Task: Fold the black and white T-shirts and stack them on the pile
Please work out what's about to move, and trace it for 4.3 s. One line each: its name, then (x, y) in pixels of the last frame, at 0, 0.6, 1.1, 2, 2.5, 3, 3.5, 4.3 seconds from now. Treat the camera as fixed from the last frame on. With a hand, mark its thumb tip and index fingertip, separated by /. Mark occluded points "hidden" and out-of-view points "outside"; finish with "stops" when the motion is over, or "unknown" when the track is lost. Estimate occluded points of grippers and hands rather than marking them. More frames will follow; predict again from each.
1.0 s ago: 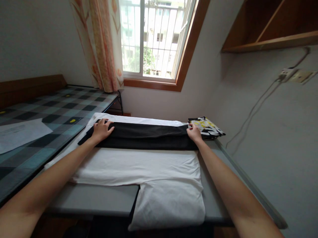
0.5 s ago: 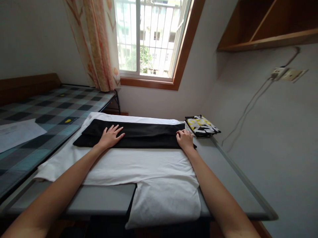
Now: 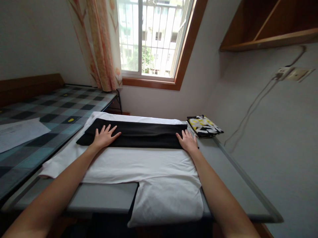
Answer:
black T-shirt: (139, 135) (139, 135) (141, 134) (141, 135) (154, 135) stops
left hand: (120, 133)/(116, 126) (124, 134)/(123, 128) (98, 129)/(94, 128) (96, 129)/(90, 128) (146, 138)/(145, 132) (138, 139)/(138, 128) (132, 144)/(141, 131) (142, 138)/(142, 139)
right hand: (177, 134)/(182, 131) (167, 139)/(168, 132) (171, 138)/(172, 132) (171, 138)/(172, 133) (171, 139)/(172, 133) (171, 139)/(171, 132) (171, 139)/(169, 133) (170, 138)/(168, 134)

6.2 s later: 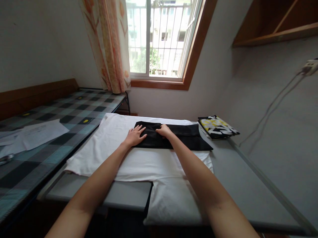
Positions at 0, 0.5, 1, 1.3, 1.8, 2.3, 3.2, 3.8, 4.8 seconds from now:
left hand: (146, 135)/(146, 128) (142, 123)/(140, 122) (143, 118)/(141, 120) (142, 121)/(139, 123) (141, 121)/(138, 124) (139, 121)/(137, 124) (150, 134)/(150, 128) (148, 134)/(147, 127) (160, 141)/(162, 134)
right hand: (155, 131)/(157, 131) (158, 130)/(159, 131) (158, 130)/(159, 131) (157, 131)/(159, 131) (156, 131)/(158, 131) (154, 132)/(156, 132) (153, 132)/(154, 129) (148, 133)/(151, 128) (193, 131)/(197, 131)

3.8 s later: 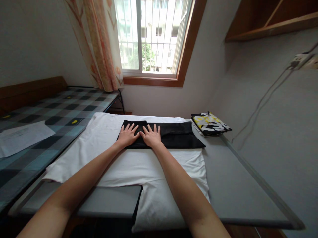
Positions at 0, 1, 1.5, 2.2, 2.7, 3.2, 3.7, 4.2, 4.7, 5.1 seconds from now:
black T-shirt: (160, 135) (159, 135) (157, 135) (158, 135) (158, 134) (144, 134) stops
left hand: (139, 133)/(138, 126) (152, 140)/(154, 133) (148, 142)/(152, 133) (148, 141)/(153, 133) (149, 141)/(153, 133) (148, 143)/(153, 137) (149, 133)/(153, 128) (154, 139)/(156, 136) (149, 134)/(151, 129) (145, 136)/(148, 131)
right hand: (140, 132)/(143, 127) (186, 129)/(190, 128) (187, 130)/(190, 130) (186, 130)/(188, 128) (187, 124)/(189, 122) (148, 126)/(152, 127) (163, 132)/(165, 125) (158, 136)/(162, 128) (157, 141)/(161, 130) (157, 150)/(156, 134)

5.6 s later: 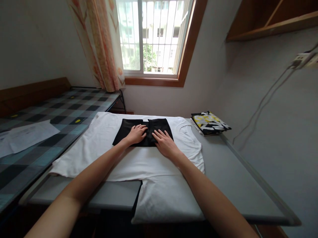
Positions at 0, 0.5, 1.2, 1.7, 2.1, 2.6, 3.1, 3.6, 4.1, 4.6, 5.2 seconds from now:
left hand: (146, 133)/(148, 129) (144, 128)/(147, 125) (146, 129)/(149, 124) (152, 136)/(153, 129) (152, 135)/(153, 128) (152, 148)/(157, 138) (148, 146)/(150, 145) (146, 129)/(143, 129) (145, 131)/(143, 124) (145, 127)/(144, 124) (127, 121)/(121, 127)
right hand: (155, 142)/(151, 134) (151, 143)/(146, 136) (155, 139)/(157, 130) (154, 138)/(157, 129) (150, 130)/(154, 123) (157, 125)/(156, 122) (156, 133)/(157, 127) (151, 135)/(153, 127) (150, 138)/(153, 128) (162, 129)/(164, 126) (166, 129)/(169, 132)

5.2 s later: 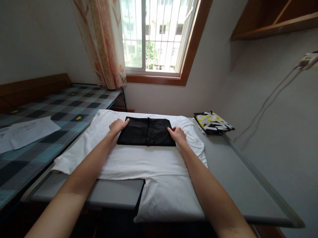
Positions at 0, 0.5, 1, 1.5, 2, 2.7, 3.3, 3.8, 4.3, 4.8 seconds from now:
black T-shirt: (148, 132) (148, 131) (147, 131) (147, 131) (157, 131) (160, 127) (163, 129) (161, 131) (150, 127) (149, 125)
left hand: (129, 120)/(123, 125) (133, 125)/(129, 121) (133, 122)/(130, 122) (132, 123)/(129, 122) (151, 116)/(153, 118) (155, 137)/(153, 123) (150, 140)/(159, 131) (160, 147)/(164, 136) (134, 123)/(138, 125) (144, 136)/(150, 132)
right hand: (168, 128)/(171, 131) (167, 130)/(170, 125) (154, 134)/(155, 126) (146, 143)/(146, 133) (169, 119)/(161, 122) (166, 125)/(161, 116) (169, 126)/(167, 125) (171, 132)/(170, 131) (166, 130)/(164, 130) (166, 133)/(163, 124)

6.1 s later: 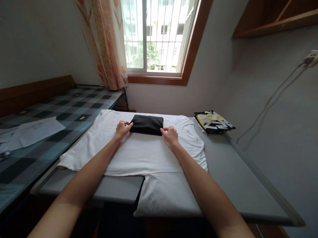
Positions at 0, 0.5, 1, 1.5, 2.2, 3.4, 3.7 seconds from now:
black T-shirt: (147, 124) (148, 125) (148, 124) (143, 132) (143, 132) (144, 131) (147, 130)
left hand: (133, 123)/(130, 126) (140, 132)/(143, 129) (133, 131)/(137, 128) (127, 127)/(131, 127) (149, 143)/(151, 129) (154, 140)/(158, 137) (156, 143)/(155, 140)
right hand: (161, 128)/(161, 131) (157, 134)/(155, 129) (160, 133)/(157, 134) (145, 137)/(142, 137) (158, 137)/(154, 134) (162, 134)/(158, 131) (164, 132)/(162, 132)

